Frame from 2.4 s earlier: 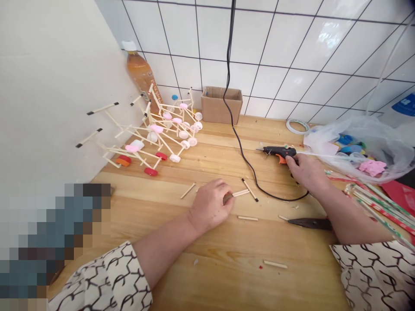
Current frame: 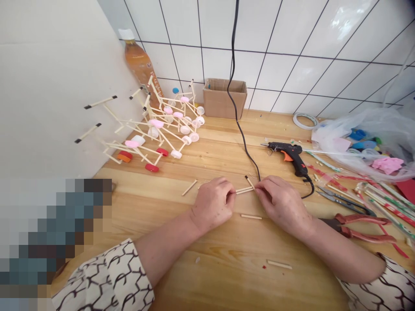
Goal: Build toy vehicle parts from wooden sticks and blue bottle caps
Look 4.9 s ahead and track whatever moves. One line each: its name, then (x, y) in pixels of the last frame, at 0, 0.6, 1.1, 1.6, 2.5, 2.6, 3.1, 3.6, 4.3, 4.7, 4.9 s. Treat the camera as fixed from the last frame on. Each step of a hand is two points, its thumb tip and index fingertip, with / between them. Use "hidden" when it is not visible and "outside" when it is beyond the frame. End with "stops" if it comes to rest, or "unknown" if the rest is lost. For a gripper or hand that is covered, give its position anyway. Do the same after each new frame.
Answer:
left hand: (231, 193)/(233, 199) (237, 192)/(237, 194) (236, 191)/(237, 196) (237, 191)/(239, 198) (236, 191)/(239, 198) (237, 190)/(240, 198) (237, 191)/(239, 197) (238, 191)/(240, 195) stops
right hand: (258, 188)/(256, 192) (260, 189)/(258, 193) (258, 190)/(257, 195) (258, 190)/(258, 196) (258, 190)/(257, 196) (258, 189)/(257, 195) (268, 182)/(266, 187) (267, 183)/(265, 188) (279, 175)/(277, 181) (282, 174)/(280, 178) (295, 165)/(293, 167)

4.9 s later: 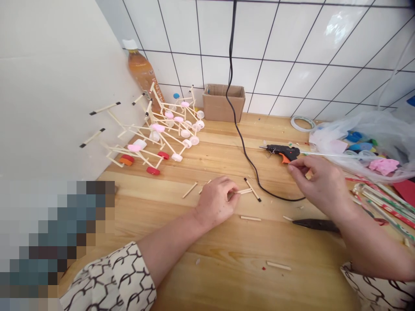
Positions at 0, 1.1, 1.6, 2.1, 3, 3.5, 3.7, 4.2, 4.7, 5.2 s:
black hot glue gun with orange trigger: (287, 153) (323, 125) (389, 113) (313, 173) (294, 193) (294, 193) (294, 193) (295, 195) (294, 193) (291, 192)
right hand: (292, 167)/(290, 169) (322, 144)/(321, 147) (373, 141)/(376, 132) (309, 192)/(299, 182) (294, 210)/(294, 212) (295, 208)/(306, 216) (294, 208)/(306, 219) (295, 210)/(298, 214) (295, 209)/(302, 217) (290, 208)/(298, 216)

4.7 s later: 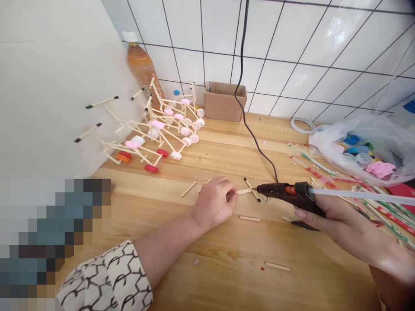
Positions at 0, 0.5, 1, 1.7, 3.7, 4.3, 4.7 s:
black hot glue gun with orange trigger: (295, 194) (292, 194) (293, 196) (294, 196) (288, 196) (285, 197) (290, 195)
right hand: (295, 210)/(301, 218) (291, 209)/(298, 217) (292, 210)/(291, 212) (294, 211)/(294, 215) (287, 210)/(286, 209) (283, 212)/(278, 206) (289, 212)/(288, 212)

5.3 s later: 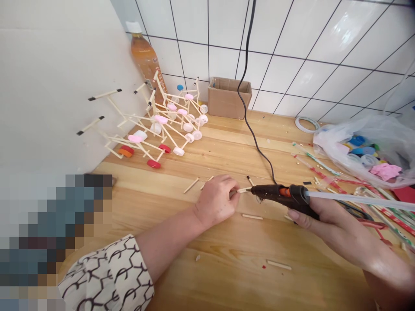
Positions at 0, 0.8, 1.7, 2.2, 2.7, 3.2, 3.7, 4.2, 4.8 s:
right hand: (287, 212)/(275, 193) (278, 212)/(267, 192) (279, 212)/(268, 195) (281, 212)/(268, 193) (280, 211)/(267, 190) (281, 211)/(269, 192) stops

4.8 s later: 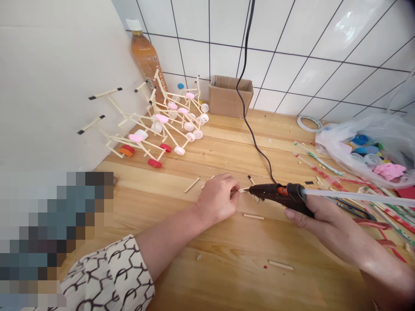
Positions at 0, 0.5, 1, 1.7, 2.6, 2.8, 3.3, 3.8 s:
black hot glue gun with orange trigger: (285, 194) (290, 193) (290, 193) (289, 194) (288, 193) (289, 193) (291, 193) (301, 184)
right hand: (284, 209)/(273, 192) (288, 208)/(280, 201) (290, 208)/(281, 202) (289, 211)/(277, 200) (287, 208)/(275, 194) (288, 210)/(278, 201) (289, 211)/(277, 196) (297, 201)/(298, 209)

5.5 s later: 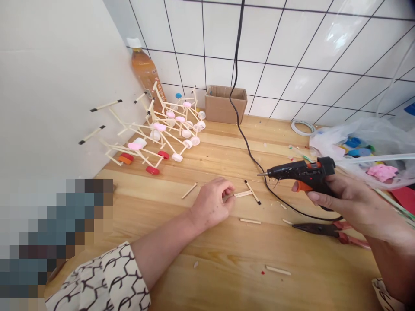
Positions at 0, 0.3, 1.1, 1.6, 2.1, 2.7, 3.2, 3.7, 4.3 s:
black hot glue gun with orange trigger: (307, 173) (306, 160) (282, 146) (273, 141) stops
short plain wooden stick: hidden hidden hidden hidden hidden hidden (205, 190) (206, 189) (218, 192)
left hand: (230, 198)/(235, 194) (231, 197)/(235, 194) (232, 187)/(234, 193) (231, 182)/(232, 190) (234, 184)/(235, 186) (232, 209)/(234, 214) (198, 185)/(200, 185) (203, 191)/(203, 194) (213, 195)/(215, 197)
right hand: (305, 190)/(297, 184) (300, 176)/(299, 175) unknown

